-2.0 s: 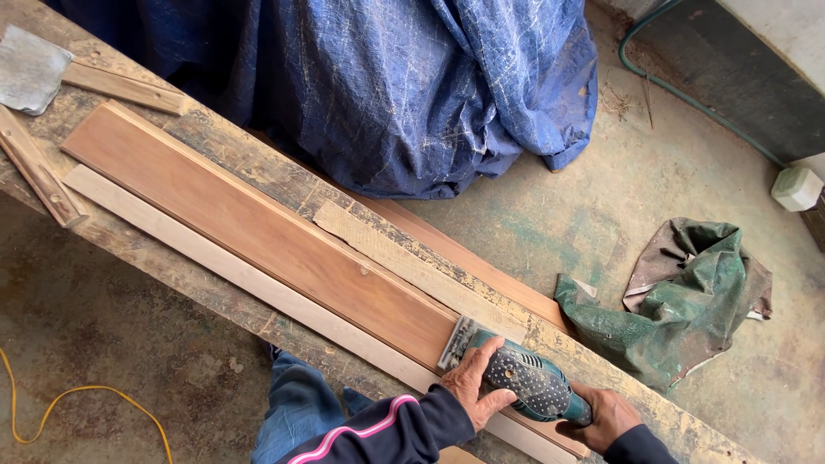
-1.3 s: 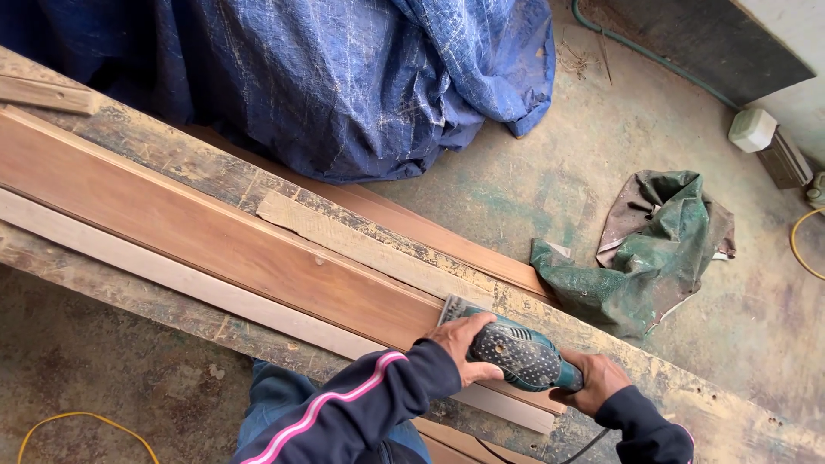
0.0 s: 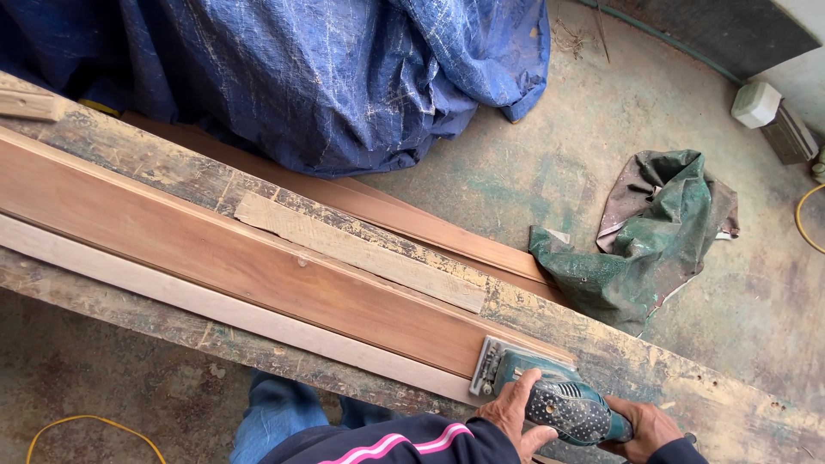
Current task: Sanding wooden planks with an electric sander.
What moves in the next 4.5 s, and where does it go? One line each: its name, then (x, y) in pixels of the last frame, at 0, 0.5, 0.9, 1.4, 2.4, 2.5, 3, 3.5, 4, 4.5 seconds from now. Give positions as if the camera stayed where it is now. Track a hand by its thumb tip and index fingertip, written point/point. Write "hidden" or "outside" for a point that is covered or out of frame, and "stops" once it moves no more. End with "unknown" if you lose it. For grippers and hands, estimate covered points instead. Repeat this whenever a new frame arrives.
teal electric sander: (557, 405) (533, 395) (513, 388) (488, 379) (453, 367) (482, 375) (584, 398) (560, 381) (517, 359) (472, 340)
left hand: (551, 438)/(534, 370) (527, 428)/(510, 361) (507, 422)/(487, 354) (477, 413)/(459, 344) (422, 343)/(420, 325) (452, 355)/(448, 337) (564, 399)/(550, 362) (543, 383)/(530, 347) (495, 356)/(481, 324) (446, 329)/(436, 305)
right hand: (596, 445)/(587, 400) (574, 437)/(567, 396) (555, 433)/(550, 394) (530, 423)/(528, 389) (494, 416)/(492, 383) (521, 426)/(520, 388) (617, 444)/(613, 403) (597, 428)/(592, 392) (558, 403)/(550, 367) (512, 386)/(510, 352)

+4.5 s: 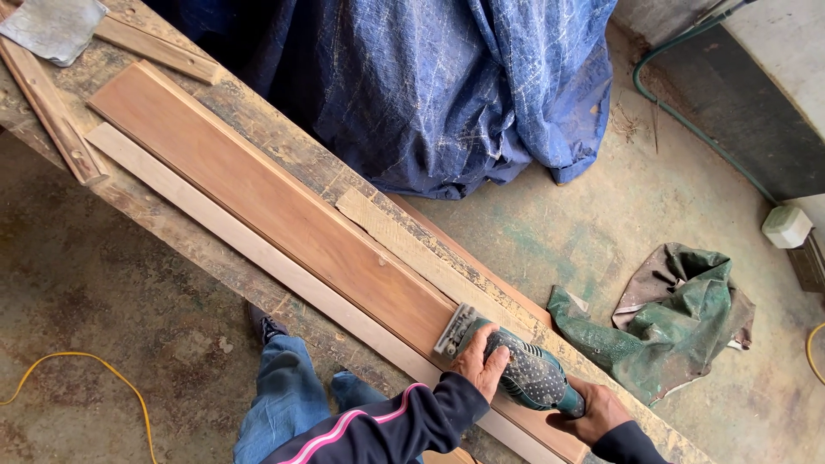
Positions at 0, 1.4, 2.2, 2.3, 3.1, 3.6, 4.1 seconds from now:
teal electric sander: (520, 367) (383, 277) (309, 223) (302, 217) (229, 156) (166, 111) (120, 88)
left hand: (504, 349)/(493, 325) (355, 239)/(355, 233) (271, 172)/(280, 185) (259, 165)/(270, 176) (183, 97)/(201, 124) (109, 50)/(137, 85) (41, 17)/(97, 51)
right hand: (547, 421)/(549, 389) (412, 327)/(423, 302) (336, 274)/(351, 252) (327, 268)/(341, 244) (248, 207)/(264, 185) (185, 163)/(206, 143) (143, 143)/(165, 122)

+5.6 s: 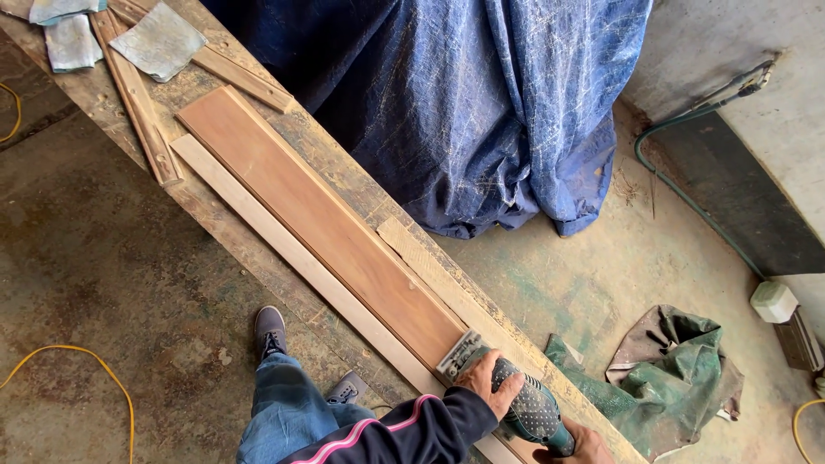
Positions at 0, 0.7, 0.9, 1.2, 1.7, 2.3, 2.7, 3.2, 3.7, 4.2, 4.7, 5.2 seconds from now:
teal electric sander: (521, 400) (479, 363) (469, 349) (454, 332) (424, 303) (375, 256) (341, 222) (299, 185) (251, 144) (204, 106) (200, 102) (340, 253)
left hand: (522, 377)/(497, 352) (466, 327)/(459, 313) (454, 313)/(448, 301) (437, 295)/(433, 285) (408, 265)/(405, 258) (357, 205)/(359, 213) (317, 169)/(319, 191) (268, 128)/(273, 155) (215, 86)/(226, 115) (158, 42)/(178, 75) (155, 41)/(176, 73) (316, 194)/(320, 215)
right hand: (539, 453)/(541, 422) (495, 414)/(503, 391) (486, 404)/(495, 382) (472, 386)/(482, 366) (441, 356)/(454, 335) (390, 307)/(405, 288) (353, 275)/(369, 261) (311, 236)/(327, 219) (263, 195)/(281, 180) (214, 153)/(234, 139) (209, 150)/(225, 137) (350, 305)/(363, 276)

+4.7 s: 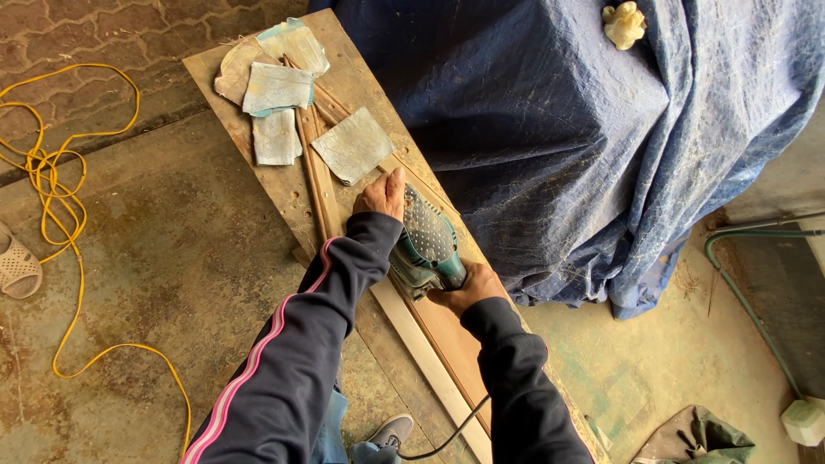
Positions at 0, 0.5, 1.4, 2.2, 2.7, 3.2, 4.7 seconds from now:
teal electric sander: (424, 236) (525, 420) outside outside outside outside (485, 342)
left hand: (399, 169)/(397, 190) (520, 358)/(507, 369) outside outside outside/(572, 446) (566, 429)/(553, 408) (464, 289)/(462, 285)
right hand: (431, 295)/(441, 276) outside/(536, 441) outside outside outside outside (493, 400)/(503, 375)

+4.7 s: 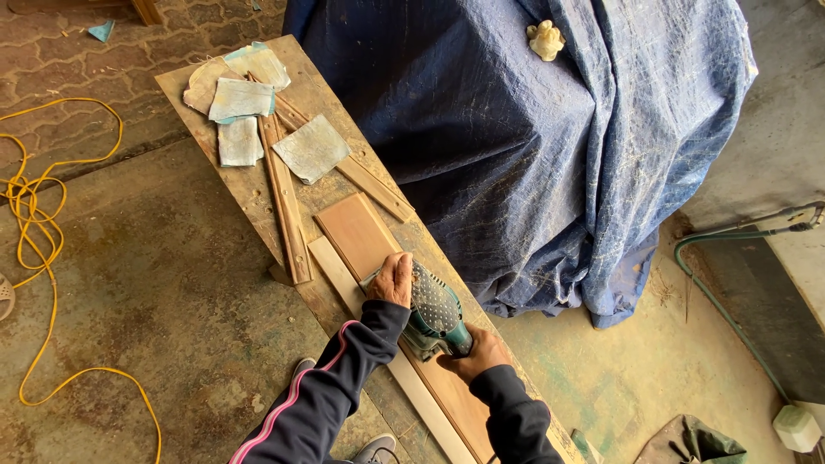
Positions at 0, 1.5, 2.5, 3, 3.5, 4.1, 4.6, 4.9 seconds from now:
teal electric sander: (431, 307) (354, 209) (501, 420) outside outside (532, 415) (493, 366) (479, 345)
left hand: (405, 256)/(408, 257) (323, 160)/(330, 174) (491, 374)/(484, 366) outside/(571, 460) (572, 446)/(561, 425) (518, 375)/(512, 361) (478, 323)/(474, 313) (462, 300)/(460, 295)
right hand: (440, 360)/(450, 339) (360, 264)/(373, 246) unknown

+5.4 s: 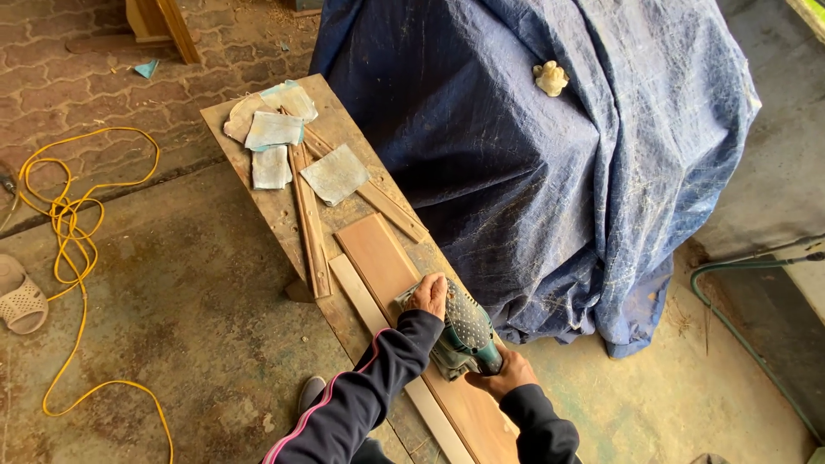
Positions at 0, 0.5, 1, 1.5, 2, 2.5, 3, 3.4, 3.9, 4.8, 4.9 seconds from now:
teal electric sander: (462, 322) (445, 292) (414, 249) (393, 221) (420, 258) (510, 404) (524, 422) (500, 387) (457, 314) (394, 210) (392, 209)
left hand: (443, 278)/(441, 275) (426, 249)/(425, 247) (400, 213)/(400, 211) (373, 186)/(381, 184) (401, 217)/(408, 216) (495, 355)/(497, 346) (516, 383)/(513, 369) (486, 348)/(485, 337) (441, 276)/(442, 269) (375, 177)/(380, 176) (373, 176)/(378, 175)
right hand: (468, 378)/(479, 358) (450, 340)/(458, 319) (416, 289)/(429, 271) (402, 267)/(418, 256) (430, 307)/(445, 295) (514, 459)/(529, 435) outside/(542, 453) (509, 445)/(521, 423) (468, 364)/(481, 347) (401, 251)/(415, 240) (398, 249)/(413, 237)

